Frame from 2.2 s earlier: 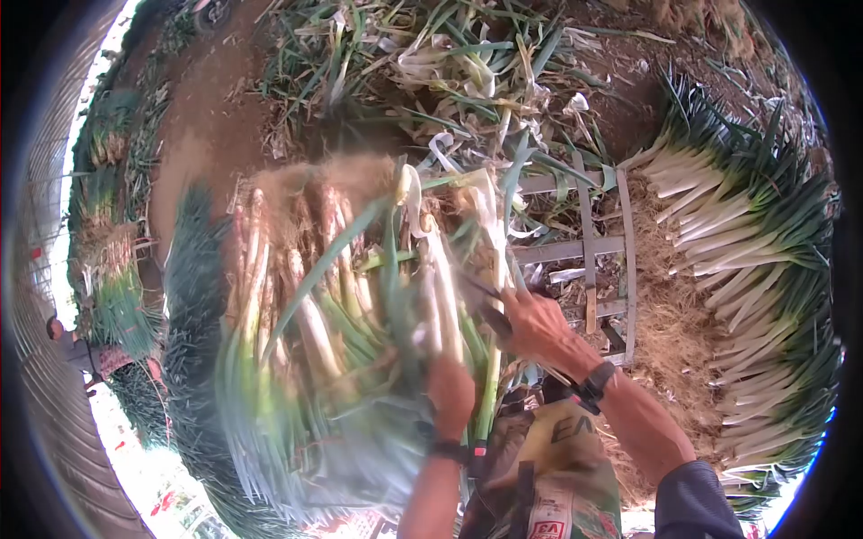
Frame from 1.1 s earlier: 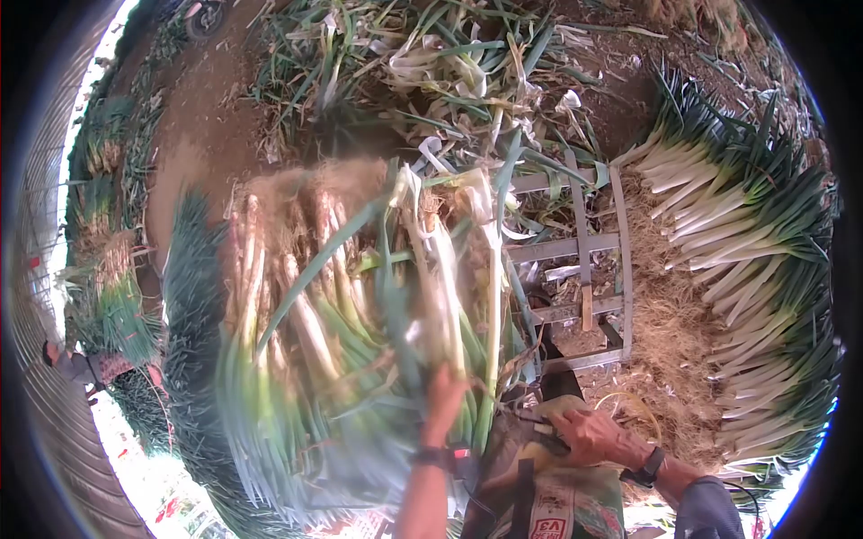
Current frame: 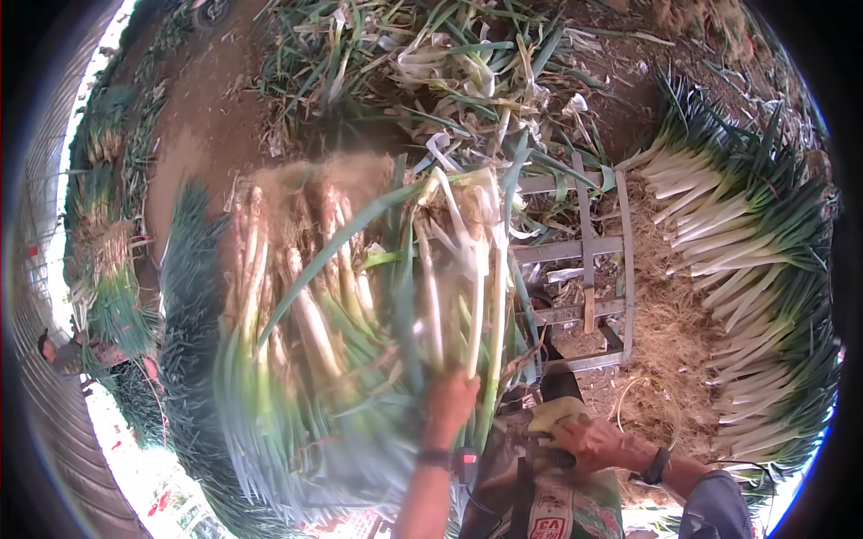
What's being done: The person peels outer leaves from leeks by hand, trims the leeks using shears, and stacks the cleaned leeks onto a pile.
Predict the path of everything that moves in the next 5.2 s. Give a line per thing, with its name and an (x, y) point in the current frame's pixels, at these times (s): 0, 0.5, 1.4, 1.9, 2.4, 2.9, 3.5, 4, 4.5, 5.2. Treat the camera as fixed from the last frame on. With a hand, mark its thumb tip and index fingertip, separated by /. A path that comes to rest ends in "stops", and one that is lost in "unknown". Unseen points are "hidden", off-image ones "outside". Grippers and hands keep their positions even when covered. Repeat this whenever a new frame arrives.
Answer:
shears: (545, 446) (522, 408) (464, 312) (472, 324) (517, 408) (505, 395) (444, 430) (431, 433) (445, 430) (440, 440)
leek: (434, 340) (434, 340) (434, 333) (428, 330) (433, 349) (437, 357) (437, 366) stops
thick leek: (326, 356) (326, 356) (326, 356) (326, 356) (326, 356) (326, 356) (329, 364) (329, 363) (362, 346) (345, 356)
left hand: (479, 378)/(464, 380) (470, 379)/(461, 372) (452, 364)/(437, 358) (449, 357)/(439, 353) (451, 374)/(442, 368) (448, 384)/(438, 380) (367, 397)/(341, 389) (351, 393)/(330, 384) (377, 385)/(359, 369) (351, 385)/(338, 369)
right hand: (560, 470)/(553, 435) (541, 441)/(540, 393) (477, 338)/(485, 307) (482, 341)/(482, 309) (540, 439)/(539, 390) (528, 426)/(526, 377) (477, 458)/(463, 409) (458, 458)/(451, 419) (478, 467)/(466, 420) (472, 469)/(459, 420)

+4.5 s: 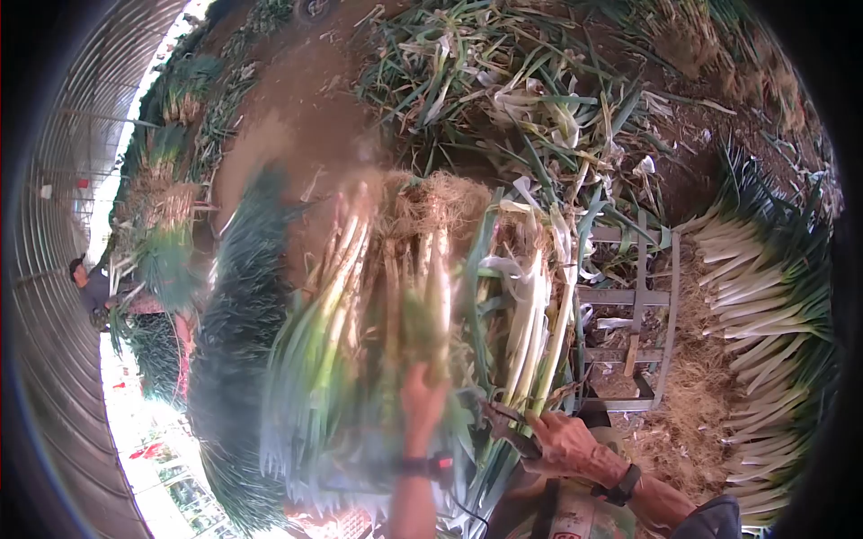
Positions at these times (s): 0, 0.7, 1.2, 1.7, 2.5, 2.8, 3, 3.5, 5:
shears: (506, 424) (495, 436) (491, 395) (474, 354) (490, 384) (513, 395) (512, 378) (521, 460) (457, 455)
thick leek: (437, 344) (430, 345) (432, 344) (430, 340) (421, 337) (443, 349) (447, 355) (432, 356) (398, 385)
leek: (392, 337) (392, 337) (392, 337) (392, 337) (392, 337) (392, 337) (392, 337) (392, 337) (404, 361)
left hand: (444, 381)/(430, 364) (426, 373)/(419, 356) (369, 318)/(354, 288) (448, 361)/(428, 356) (444, 357)/(428, 352) (455, 374)/(444, 357) (465, 382)/(450, 362) (449, 367)/(450, 360) (409, 397)/(395, 383)
right hand: (526, 462)/(527, 417) (516, 468)/(516, 420) (502, 422)/(508, 380) (487, 384)/(492, 343) (513, 413)/(514, 376) (529, 428)/(534, 377) (530, 416)/(536, 367) (544, 499)/(542, 470) (475, 490)/(479, 450)

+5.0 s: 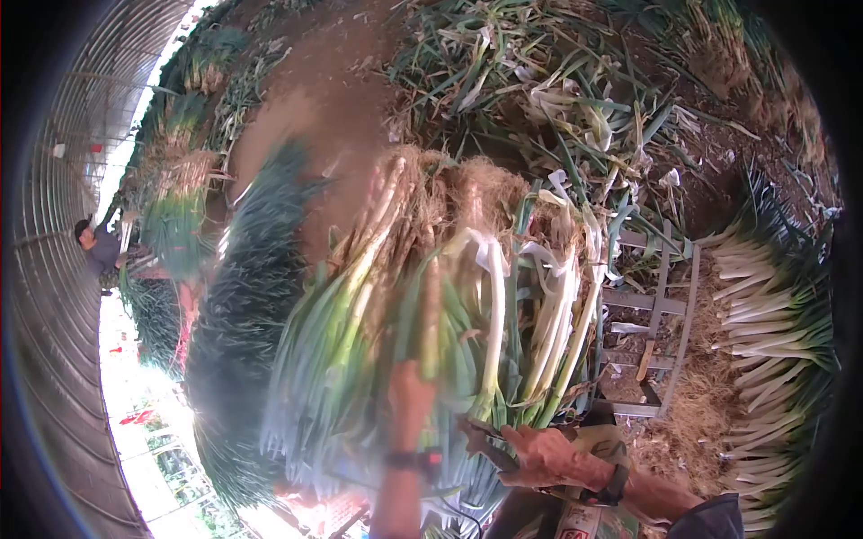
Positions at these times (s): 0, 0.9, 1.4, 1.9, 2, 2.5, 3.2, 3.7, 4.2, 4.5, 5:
shears: (485, 443) (470, 356) (450, 307) (459, 324) (467, 354) (498, 441) (502, 448) (497, 438) (480, 403) (466, 380) (455, 327)
leek: hidden hidden hidden hidden hidden hidden hidden (400, 332) (415, 328) (413, 324) (416, 319)
left hand: (432, 381)/(417, 366) (434, 381)/(417, 366) (435, 381)/(417, 366) (432, 382)/(420, 371) (432, 381)/(420, 370) (441, 387)/(414, 364) (420, 380)/(420, 366) (411, 377)/(409, 356) (388, 353)/(386, 336) (415, 355)/(407, 347) (418, 355)/(407, 344)
right hand: (502, 480)/(508, 439) (485, 390)/(492, 350) (467, 336)/(477, 306) (475, 354)/(485, 326) (484, 387)/(490, 351) (519, 464)/(513, 432) (525, 482)/(523, 434) (518, 473)/(522, 430) (495, 432)/(504, 401) (479, 409)/(492, 379) (467, 347)/(482, 330)

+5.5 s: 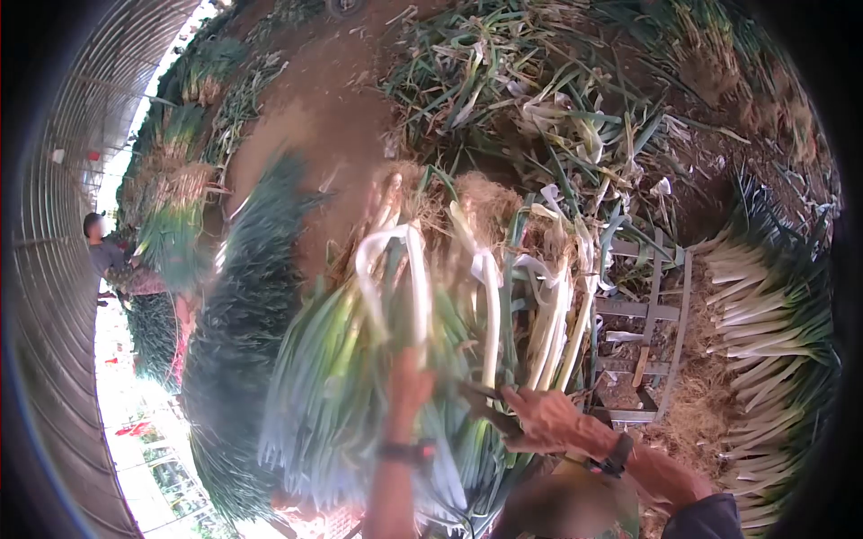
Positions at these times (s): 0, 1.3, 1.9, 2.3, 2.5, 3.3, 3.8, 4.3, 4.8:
shears: (488, 407) (627, 356) hidden hidden hidden hidden hidden hidden hidden
bunch of peeled leeks: hidden (490, 342) (533, 357) (542, 358) (548, 357) (548, 373) (544, 377) (540, 390) (518, 399)
left hand: (427, 368)/(412, 357) (506, 364)/(488, 359) (545, 377)/(532, 370) (553, 368)/(543, 364) (560, 364)/(550, 361) (543, 394)/(541, 392) (541, 415)/(537, 400) (529, 434)/(527, 422) (530, 434)/(521, 427)
right hand: (505, 438)/(506, 393) (622, 375)/(643, 352) (576, 374)/(583, 364) (568, 369)/(565, 367) (565, 370)/(557, 366) (557, 399)/(553, 382) (552, 409)/(549, 378) (558, 435)/(553, 397) (533, 447)/(536, 426)

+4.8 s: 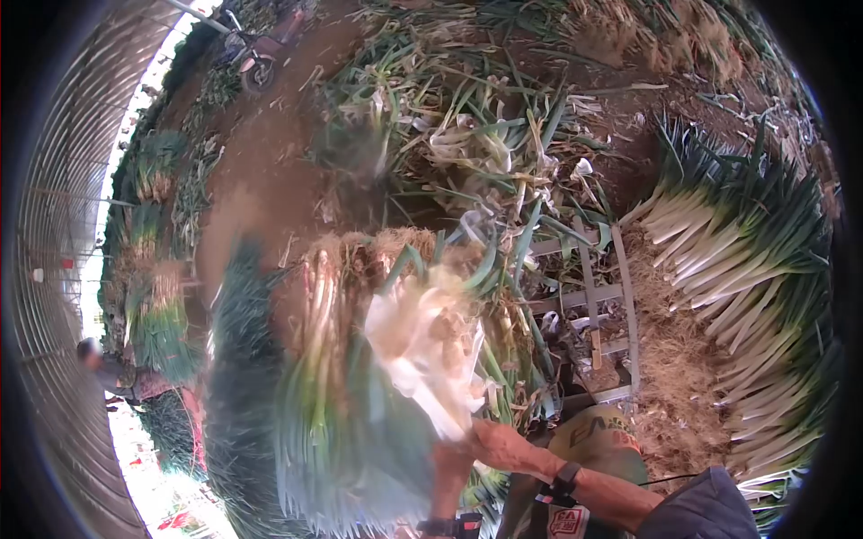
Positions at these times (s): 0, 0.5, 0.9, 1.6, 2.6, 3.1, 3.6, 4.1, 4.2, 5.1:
bunch of peeled leeks: (448, 415) (418, 440) (435, 474) (489, 511) (515, 522) (502, 516) (514, 517) (516, 520) (513, 515) (500, 508)
handful of loose leek leaves: hidden hidden hidden (447, 370) (476, 460) (504, 406) (522, 321) (516, 100) (446, 108) hidden
left hand: (473, 441)/(464, 437) (454, 461)/(431, 451) (459, 505)/(439, 496) outside/(461, 522) (486, 536)/(487, 526) outside/(473, 525) outside/(482, 531) outside/(486, 530) outside/(484, 529) outside/(480, 523)
right hand: (463, 452)/(466, 434) (457, 431)/(464, 392) (510, 263)/(505, 261) (520, 389)/(503, 396) (526, 503)/(511, 483) (553, 395)/(553, 385) (583, 315)/(582, 298) (529, 30)/(516, 4) (434, 65)/outside (533, 332)/(539, 337)

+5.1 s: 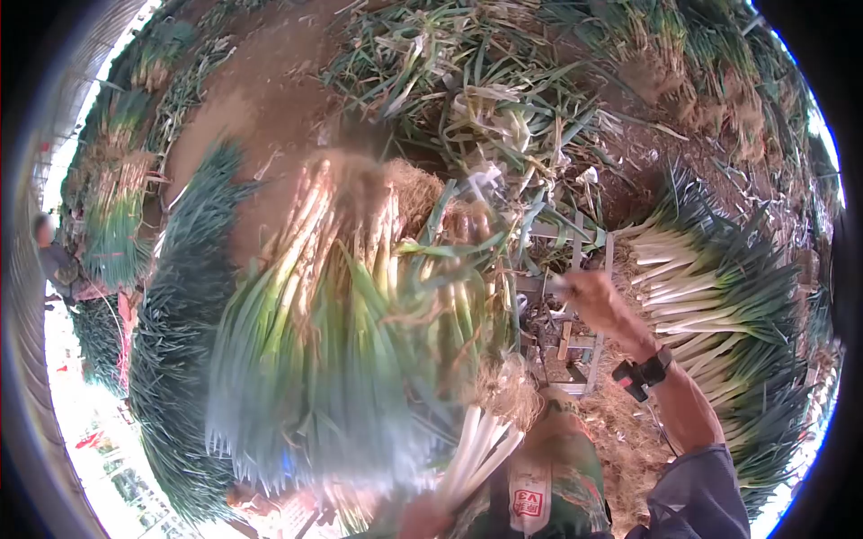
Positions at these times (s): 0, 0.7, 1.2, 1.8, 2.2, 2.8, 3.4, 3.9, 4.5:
bunch of peeled leeks: (461, 478) (454, 478) (458, 471) (455, 473) (456, 468) (411, 462) (409, 466) (409, 462) (422, 472)
white leek skin: hidden hidden hidden hidden hidden (507, 355) (508, 139) (494, 178) (494, 178)
left hand: (451, 513)/(436, 492) (446, 506)/(426, 489) (448, 503)/(432, 487) (445, 503)/(425, 488) (448, 499)/(433, 488) (432, 503)/(423, 486) (415, 499)/(432, 497) (432, 504)/(426, 487) (434, 513)/(433, 496)
right hand: (558, 291)/(559, 298) (558, 329)/(554, 328) (529, 344)/(531, 343) (516, 385)/(494, 370) (521, 354)/(521, 352) (515, 361)/(506, 329) (533, 188)/(542, 148) (462, 342)/(456, 348) (552, 216)/(553, 207)

